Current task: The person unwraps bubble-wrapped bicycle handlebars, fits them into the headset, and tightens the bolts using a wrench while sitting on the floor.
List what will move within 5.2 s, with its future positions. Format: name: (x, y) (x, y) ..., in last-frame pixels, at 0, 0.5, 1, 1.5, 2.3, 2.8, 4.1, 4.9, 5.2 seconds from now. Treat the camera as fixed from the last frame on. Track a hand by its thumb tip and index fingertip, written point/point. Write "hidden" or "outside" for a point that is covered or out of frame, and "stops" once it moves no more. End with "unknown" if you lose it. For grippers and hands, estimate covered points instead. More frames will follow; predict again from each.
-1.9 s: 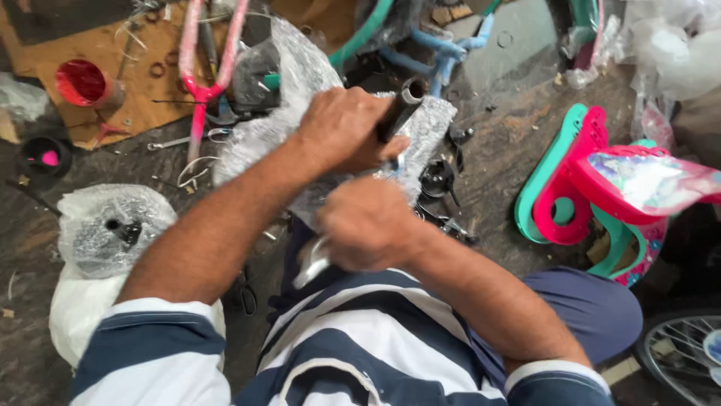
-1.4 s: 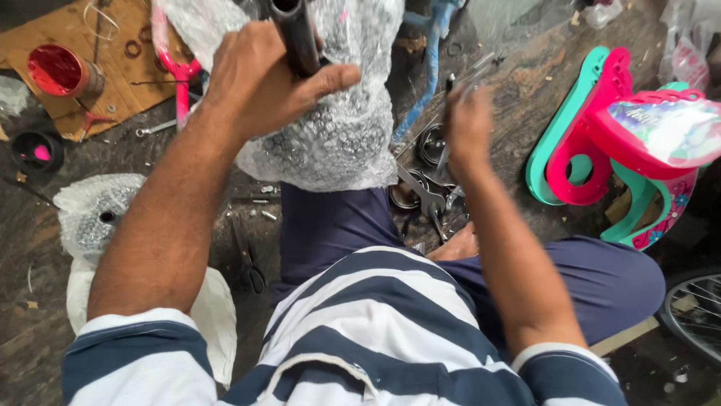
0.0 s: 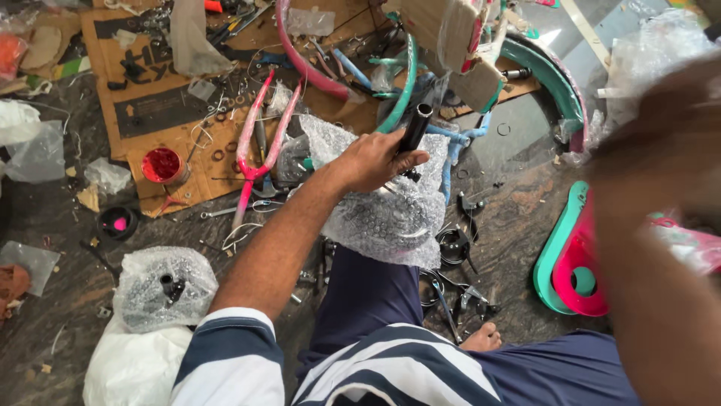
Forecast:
bubble-wrapped bicycle saddle with black post: (389, 192) (390, 189) (389, 192) (380, 196) (390, 176) (389, 170) (380, 180) (374, 192) (370, 175)
large flat open-end wrench: hidden hidden (550, 107) (422, 148) (460, 110) (456, 104) (450, 104) (567, 123) (613, 144)
left hand: (424, 158)/(412, 143) (421, 156)/(406, 143) (420, 160)/(406, 144) (409, 153)/(404, 149) (421, 159)/(409, 140) (428, 151)/(412, 114) (423, 137)/(403, 148) (404, 134)/(384, 152) (383, 128)/(377, 134)
right hand: (502, 161)/(485, 114) (506, 160)/(492, 129) (489, 171)/(474, 157) (475, 193)/(453, 152) (493, 148)/(469, 104) (490, 147)/(467, 106) (471, 156)/(467, 116) (565, 115)/(559, 101) (594, 163)/(613, 150)

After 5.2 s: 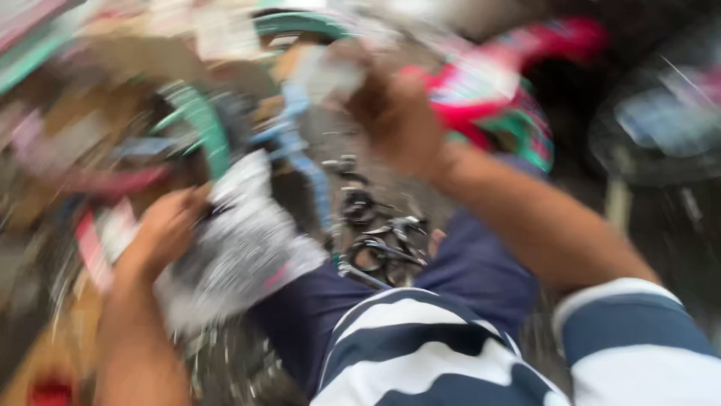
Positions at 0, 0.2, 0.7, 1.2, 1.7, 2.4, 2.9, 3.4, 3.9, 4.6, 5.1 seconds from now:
bubble-wrapped bicycle saddle with black post: (231, 242) (246, 254) (253, 245) (256, 276) (244, 278) (247, 291) (251, 298) (263, 309) (272, 315) (266, 302) (268, 302)
silver offset ring spanner: (363, 274) (363, 274) (363, 274) (363, 274) (363, 274) (355, 279) (237, 251) (163, 333) (209, 308) (252, 235) (239, 219)
large flat open-end wrench: (344, 81) (455, 217) (482, 288) (448, 160) (413, 301) hidden hidden hidden hidden hidden hidden
left hand: (200, 201)/(203, 207) (243, 208)/(248, 211) (308, 181)/(306, 184) (253, 250)/(242, 248) (204, 301)/(201, 292) (214, 314)/(214, 300) (251, 294)/(240, 289) (271, 291)/(259, 285) (282, 292)/(276, 275) (278, 281)/(259, 276) (286, 283)/(261, 284)
right hand: (347, 104)/(350, 84) (436, 205)/(449, 181) (478, 276)/(485, 269) (430, 157)/(435, 149) (394, 271)/(397, 274) (372, 303)/(375, 301) (332, 229)/(323, 225) (308, 260)/(306, 248) (339, 214)/(332, 216) (302, 166)/(313, 173) (295, 168)/(302, 165)

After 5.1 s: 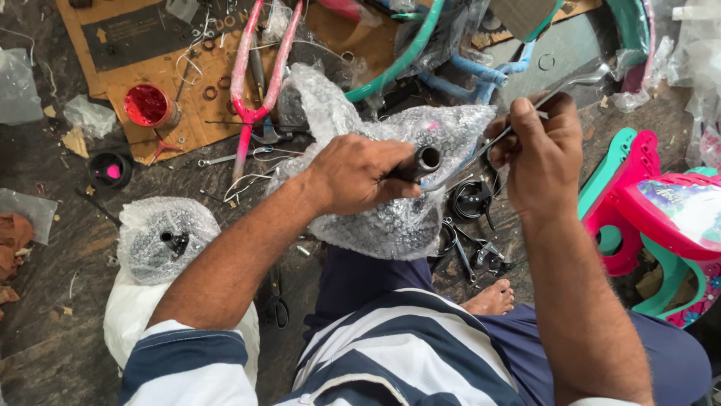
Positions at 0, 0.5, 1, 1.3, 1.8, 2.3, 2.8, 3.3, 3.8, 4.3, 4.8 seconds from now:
bubble-wrapped bicycle saddle with black post: (389, 192) (385, 187) (394, 187) (386, 185) (379, 189) (385, 190) (377, 172) (459, 235) (533, 224) stops
silver offset ring spanner: (513, 126) (408, 247) (539, 146) (479, 143) (521, 123) (478, 180) (479, 206) (472, 214) (464, 224) (456, 235) (456, 235)
left hand: (419, 195)/(395, 172) (444, 172)/(422, 162) (429, 164)/(405, 161) (431, 179)/(416, 159) (428, 177)/(403, 168) (438, 150)/(412, 157) (387, 143)/(365, 147) (424, 189)/(458, 198) (489, 163)/(491, 146) (462, 143)/(459, 146) (460, 142)/(456, 146)
right hand: (523, 107)/(527, 111) (376, 271)/(393, 251) (551, 122)/(539, 141) (505, 112)/(492, 128) (516, 115)/(500, 130) (447, 186)/(444, 169) (476, 200)/(480, 205) (625, 231)/(558, 158) (605, 221)/(647, 204) (537, 199)/(584, 198) (535, 201)/(579, 197)

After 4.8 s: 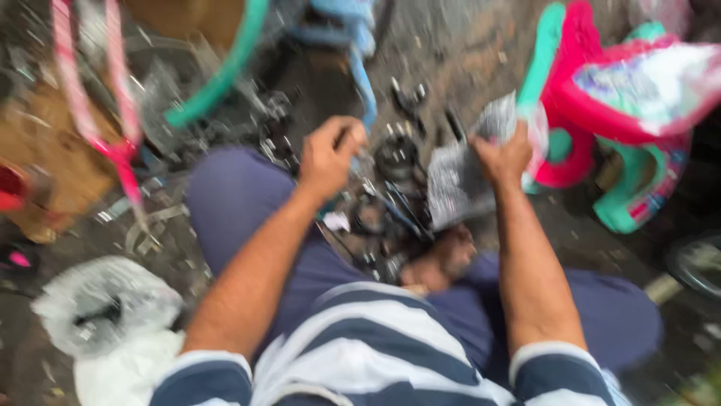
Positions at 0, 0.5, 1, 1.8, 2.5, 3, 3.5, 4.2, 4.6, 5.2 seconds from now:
bubble-wrapped bicycle saddle with black post: (475, 167) (476, 206) (458, 203) (322, 288) (312, 245) (285, 241) (305, 246) (293, 248) (286, 258) (303, 234)
left hand: (355, 133)/(357, 134) (361, 147)/(361, 146) (429, 116)/(415, 79) (161, 224)/(219, 212) (282, 161)/(302, 174) (264, 165)/(263, 153) (308, 218)/(282, 173) (313, 205)/(294, 206) (318, 203)/(301, 180) (287, 187)/(288, 175)
right hand: (473, 142)/(514, 122) (463, 146)/(502, 124) (509, 193)/(516, 153) (389, 187)/(424, 117) (348, 146)/(351, 142) (332, 173)/(343, 144) (280, 244)/(275, 211) (202, 133)/(232, 136) (200, 148)/(232, 150) (312, 227)/(333, 218)

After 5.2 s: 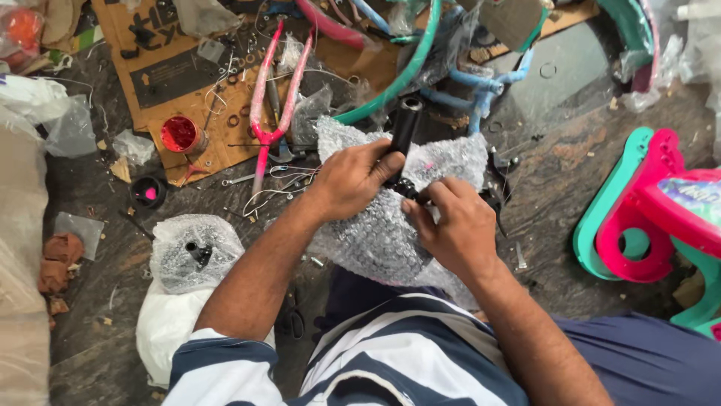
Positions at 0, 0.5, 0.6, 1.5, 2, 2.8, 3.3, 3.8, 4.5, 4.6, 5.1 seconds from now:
bubble-wrapped bicycle saddle with black post: (394, 209) (399, 197) (405, 198) (396, 221) (375, 225) (400, 222) (396, 224) (388, 223) stops
silver offset ring spanner: hidden (479, 242) (479, 242) (517, 173) (483, 122) (550, 222) (511, 185) (442, 154) (515, 169) (491, 142) (504, 164)
left hand: (404, 162)/(396, 160) (398, 187)/(377, 147) (401, 194)/(381, 144) (414, 183)/(395, 169) (408, 188)/(395, 168) (408, 195)/(393, 177) (413, 182)/(399, 158) (413, 186)/(395, 155) (407, 189)/(392, 162) (410, 191)/(394, 159) (415, 194)/(400, 161)
right hand: (405, 205)/(425, 204) (512, 161)/(517, 165) (492, 205)/(498, 203) (450, 214)/(455, 200) (419, 192)/(439, 182) (556, 225)/(552, 210) (468, 212)/(463, 187) (436, 183)/(443, 181) (450, 217)/(482, 191) (472, 196)/(472, 192) (438, 213)/(470, 193)

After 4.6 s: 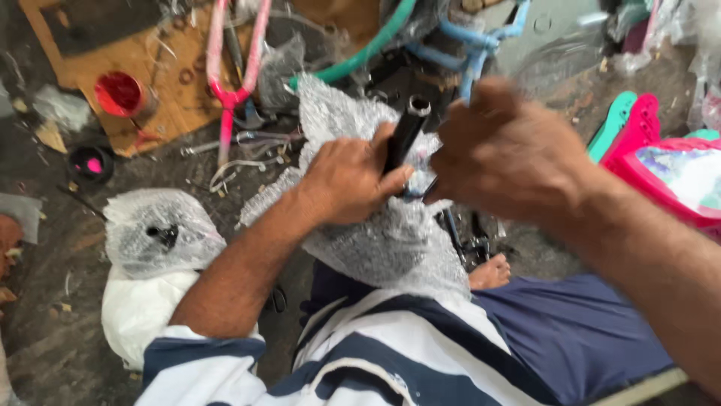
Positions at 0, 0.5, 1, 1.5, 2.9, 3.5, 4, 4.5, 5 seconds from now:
bubble-wrapped bicycle saddle with black post: (377, 209) (383, 206) (393, 201) (393, 207) (389, 202) (385, 199) (390, 206) stops
silver offset ring spanner: (496, 113) (510, 139) (514, 83) (484, 125) (493, 128) (462, 135) (501, 134) (461, 182) (496, 135)
left hand: (406, 169)/(387, 133) (412, 174)/(394, 136) (419, 164)/(395, 122) (422, 169)/(405, 131) (413, 185)/(388, 163) (411, 184)/(390, 156) (408, 188)/(390, 163) (407, 185)/(387, 164) (411, 191)/(389, 174)
right hand: (474, 175)/(475, 171) (435, 193)/(470, 170) (500, 132)/(459, 103) (492, 103)/(418, 72) (460, 188)/(462, 176) (460, 159)/(473, 167) (435, 209)/(462, 189) (427, 214)/(449, 190) (444, 202)/(457, 197)

